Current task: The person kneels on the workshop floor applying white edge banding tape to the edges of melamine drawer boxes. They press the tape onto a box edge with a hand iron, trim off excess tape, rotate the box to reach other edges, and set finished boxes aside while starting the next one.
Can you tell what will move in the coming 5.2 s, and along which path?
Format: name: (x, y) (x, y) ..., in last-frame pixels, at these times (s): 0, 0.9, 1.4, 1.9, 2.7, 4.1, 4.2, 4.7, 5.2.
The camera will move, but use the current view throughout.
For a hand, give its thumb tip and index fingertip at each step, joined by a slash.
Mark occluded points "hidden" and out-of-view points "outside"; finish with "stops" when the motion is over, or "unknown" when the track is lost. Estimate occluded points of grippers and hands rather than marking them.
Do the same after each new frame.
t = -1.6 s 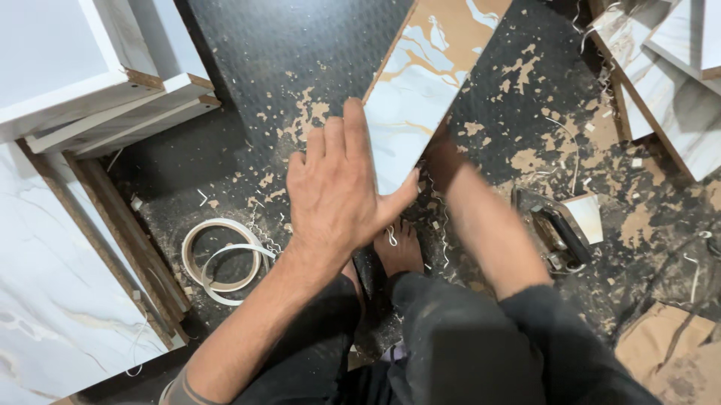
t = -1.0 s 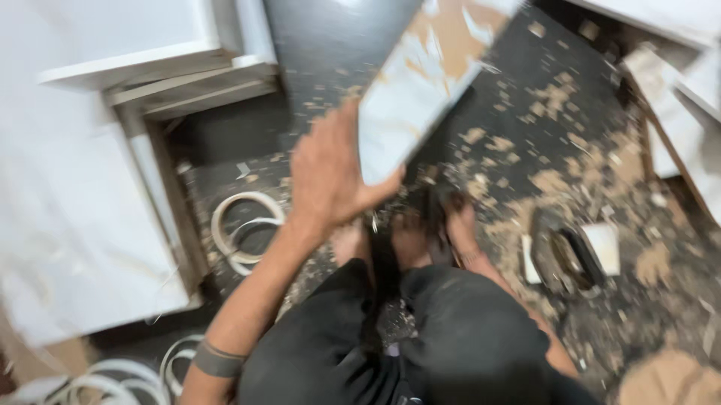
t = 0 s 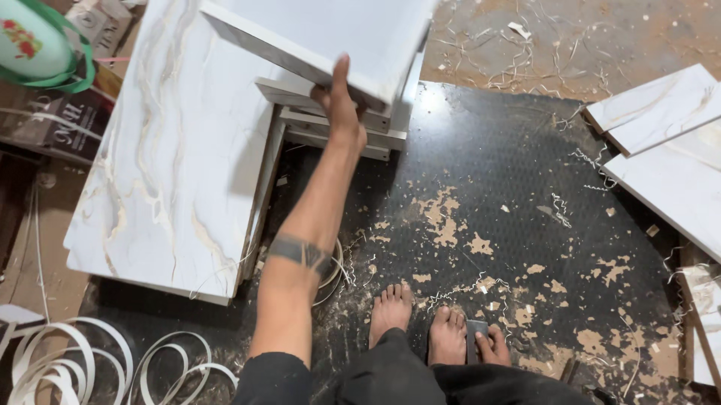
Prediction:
marble-patterned drawer box with white edges: (327, 45) (343, 43) (343, 43) hidden hidden hidden hidden hidden hidden
white drawer box with raw chipboard edges: hidden outside outside outside (507, 218) (465, 214) stops
coil of white edge banding tape: (328, 270) (316, 271) (314, 254) (312, 258) (310, 259) (349, 252) (353, 249) (362, 272) (364, 279)
flat slotted metal blade: (477, 340) (484, 322) (510, 342) stops
left hand: (348, 58)/(316, 78) (353, 208)/(350, 212) (369, 298)/(371, 294) (357, 307)/(358, 303) (385, 306)/(389, 294) (382, 282)/(378, 272) (385, 280)/(380, 269) (410, 297)/(410, 280) (428, 300)/(431, 284)
right hand: (472, 323)/(475, 319) (484, 323)/(495, 314) (687, 326)/(693, 305) (716, 349)/outside (452, 255)/(464, 230) outside outside outside outside

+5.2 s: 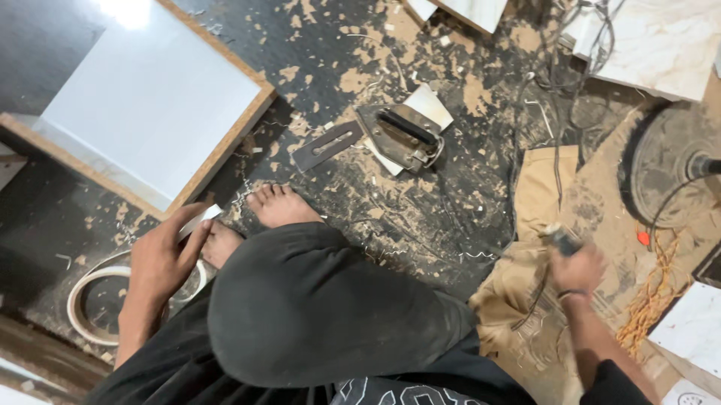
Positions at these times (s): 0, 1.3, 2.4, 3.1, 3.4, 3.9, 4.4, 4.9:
coil of white edge banding tape: (110, 304) (91, 316) (95, 313) (105, 301) (109, 296) stops
small narrow dark hand tool: (562, 241) (389, 136) (330, 132) stops
left hand: (209, 225)/(202, 206) (223, 228)/(214, 210) (189, 208)/(172, 195) (167, 222)/(152, 213) (214, 201)/(190, 178) (219, 167)/(220, 153) (219, 165)/(220, 153) (216, 169)/(223, 142)
right hand: (544, 242)/(569, 238) (393, 148)/(396, 128) (273, 109)/(276, 111) (292, 84)/(299, 80) (290, 89)/(297, 85) (286, 96)/(292, 92) stops

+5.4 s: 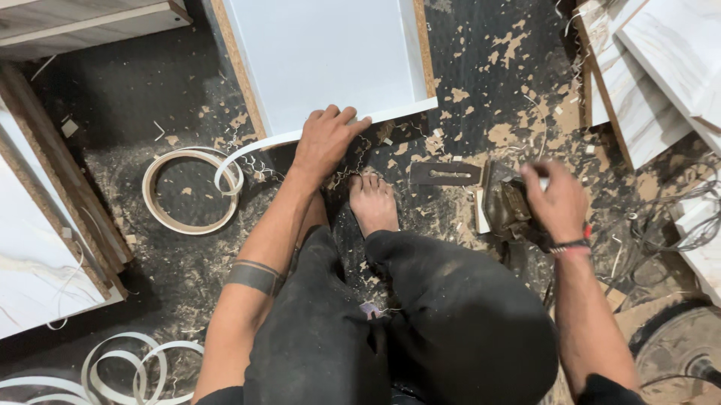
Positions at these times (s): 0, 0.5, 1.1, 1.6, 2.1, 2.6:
hand iron with black handle: (513, 205) (497, 191) (421, 96) (419, 93) stops
left hand: (347, 134)/(367, 119) (350, 130)/(369, 117) (350, 128)/(371, 117) (318, 142)/(327, 130) (339, 223)/(344, 212) (307, 189)/(303, 180)
right hand: (523, 169)/(531, 165) (514, 166)/(517, 174) (426, 57)/(446, 73) (424, 56)/(445, 72) (419, 58)/(436, 74) (416, 58)/(434, 72)

